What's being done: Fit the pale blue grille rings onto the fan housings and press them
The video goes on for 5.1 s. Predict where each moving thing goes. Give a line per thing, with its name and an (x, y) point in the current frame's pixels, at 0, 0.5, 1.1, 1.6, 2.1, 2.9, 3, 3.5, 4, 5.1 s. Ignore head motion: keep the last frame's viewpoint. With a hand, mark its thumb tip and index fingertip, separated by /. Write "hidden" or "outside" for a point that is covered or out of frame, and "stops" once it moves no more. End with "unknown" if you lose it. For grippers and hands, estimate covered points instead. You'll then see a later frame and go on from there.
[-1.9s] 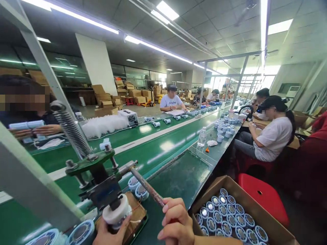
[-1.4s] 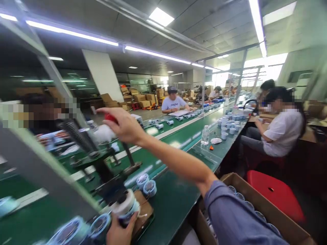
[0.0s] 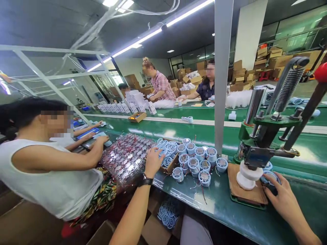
pale blue fan housing: (270, 180) (277, 218) (262, 223) (262, 219) (264, 215) (264, 215) (263, 218) (243, 211) (247, 204) (238, 212)
pale blue grille ring: hidden (162, 151) (222, 208) (221, 204) (241, 224) (231, 221) (231, 219) (231, 218) (230, 225) (237, 210)
left hand: (164, 151)/(162, 150) (165, 152)/(164, 154) (226, 220)/(226, 202) (221, 212)/(221, 192) outside/(223, 197) outside/(229, 205) (239, 243)/(228, 203) (237, 238)/(227, 205) outside/(225, 208) (240, 217)/(234, 197)
right hand: (262, 183)/(259, 173) (280, 229)/(270, 219) (259, 228)/(251, 221) (265, 230)/(266, 209) (248, 233)/(236, 210) (265, 224)/(271, 202) (262, 227)/(262, 205) (243, 219)/(243, 200) (257, 239)/(253, 211) (242, 221)/(243, 201)

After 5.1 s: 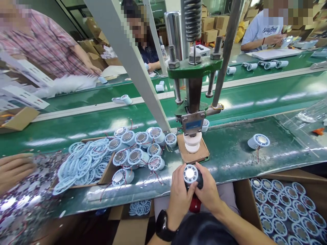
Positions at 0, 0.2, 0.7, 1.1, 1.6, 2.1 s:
pale blue fan housing: (191, 176) (191, 174) (191, 174) (191, 174) (190, 176) (187, 205)
pale blue grille ring: (191, 174) (190, 173) (190, 173) (189, 174) (189, 175) (186, 207)
left hand: (193, 178)/(187, 165) (192, 179)/(186, 166) (191, 179)/(187, 165) (192, 178)/(186, 165) (192, 178)/(186, 165) (190, 206)/(185, 184)

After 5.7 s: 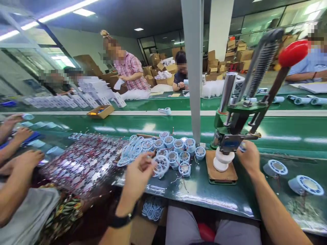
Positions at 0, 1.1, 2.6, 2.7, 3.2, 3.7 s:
pale blue fan housing: hidden (221, 190) (221, 190) (221, 190) (222, 192) (214, 194)
pale blue grille ring: (160, 166) (205, 203) (208, 207) (208, 207) (199, 200) (215, 191)
left hand: (155, 158)/(153, 153) (206, 224)/(197, 188) (205, 219)/(198, 194) (204, 221)/(198, 194) (202, 211)/(196, 189) (212, 202)/(213, 182)

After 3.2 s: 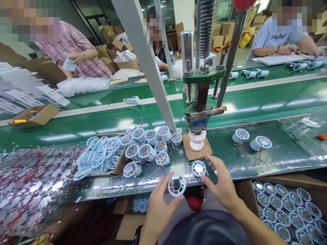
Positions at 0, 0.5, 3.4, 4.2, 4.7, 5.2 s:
pale blue fan housing: (199, 169) (194, 173) (195, 146) (221, 139) (230, 137) (230, 137)
pale blue fan housing: (162, 159) (162, 159) (163, 159) (179, 157) (178, 156) (191, 171)
pale blue grille ring: (177, 185) (193, 171) (195, 142) (222, 137) (231, 135) (231, 135)
pale blue grille ring: hidden hidden hidden hidden (92, 156) (167, 180)
left hand: (183, 193)/(176, 174) (193, 180)/(192, 162) (173, 174)/(175, 162) (90, 153)/(87, 152) (105, 152)/(103, 154) (169, 177)/(165, 174)
right hand: (198, 179)/(197, 161) (193, 175)/(195, 159) (226, 112)/(251, 85) unknown

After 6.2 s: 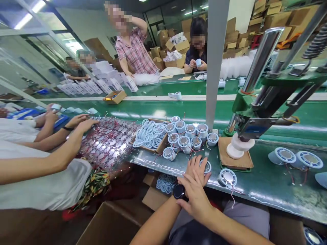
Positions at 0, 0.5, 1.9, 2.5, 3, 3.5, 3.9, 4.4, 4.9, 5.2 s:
press lever with red knob: (309, 87) (309, 87) (309, 87) (309, 87) (309, 87) (309, 87) (307, 67) (317, 64) outside outside
pale blue fan housing: (227, 179) (227, 179) (223, 196) (229, 203) (226, 196) (218, 162) (236, 152) (237, 152) (238, 152) (239, 151)
pale blue grille ring: (205, 167) (205, 167) (226, 196) (233, 203) (228, 195) (219, 160) (237, 149) (238, 150) (240, 149) (240, 149)
left hand: (208, 172)/(206, 157) (206, 167)/(204, 156) (235, 210)/(207, 169) (237, 230)/(227, 184) (225, 203)/(221, 180) (221, 167)/(219, 154) (241, 154)/(239, 143) (245, 160)/(236, 138) (153, 137)/(154, 134) (151, 141)/(153, 143)
right hand: (177, 201)/(175, 180) (182, 193)/(181, 173) (221, 200)/(220, 188) (225, 212)/(227, 200) (221, 196)/(250, 185) (283, 147)/(289, 118) unknown

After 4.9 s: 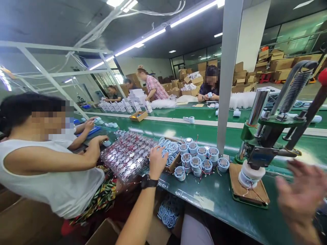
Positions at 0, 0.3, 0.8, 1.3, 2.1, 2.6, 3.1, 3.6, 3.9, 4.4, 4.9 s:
pale blue fan housing: (249, 178) (251, 179) (302, 208) (308, 211) stops
pale blue fan housing: (214, 154) (214, 154) (214, 154) (213, 155) (234, 205) (239, 201) (239, 201) (235, 208) (232, 209) stops
pale blue grille ring: (250, 175) (252, 177) (304, 206) (311, 209) stops
pale blue grille ring: hidden (162, 152) (212, 196) (209, 198) (223, 206) (235, 221) (232, 221) (225, 220) (228, 209) (231, 208) (231, 208)
left hand: (170, 153)/(171, 151) (168, 157)/(169, 159) (206, 192)/(207, 182) (209, 202)/(209, 185) (232, 232)/(210, 185) outside/(231, 201) outside/(232, 206) (232, 242)/(221, 203) (234, 221)/(225, 197) (231, 214)/(230, 197) (232, 216)/(229, 197)
right hand: (263, 175)/(295, 160) (245, 176)/(265, 167) (299, 211)/(289, 197) (212, 157)/(209, 147) (246, 218)/(232, 201) (242, 219)/(229, 207) (243, 221)/(233, 201) (231, 215)/(233, 195) (230, 216)/(231, 195) (234, 220)/(234, 193) (233, 220)/(233, 192)

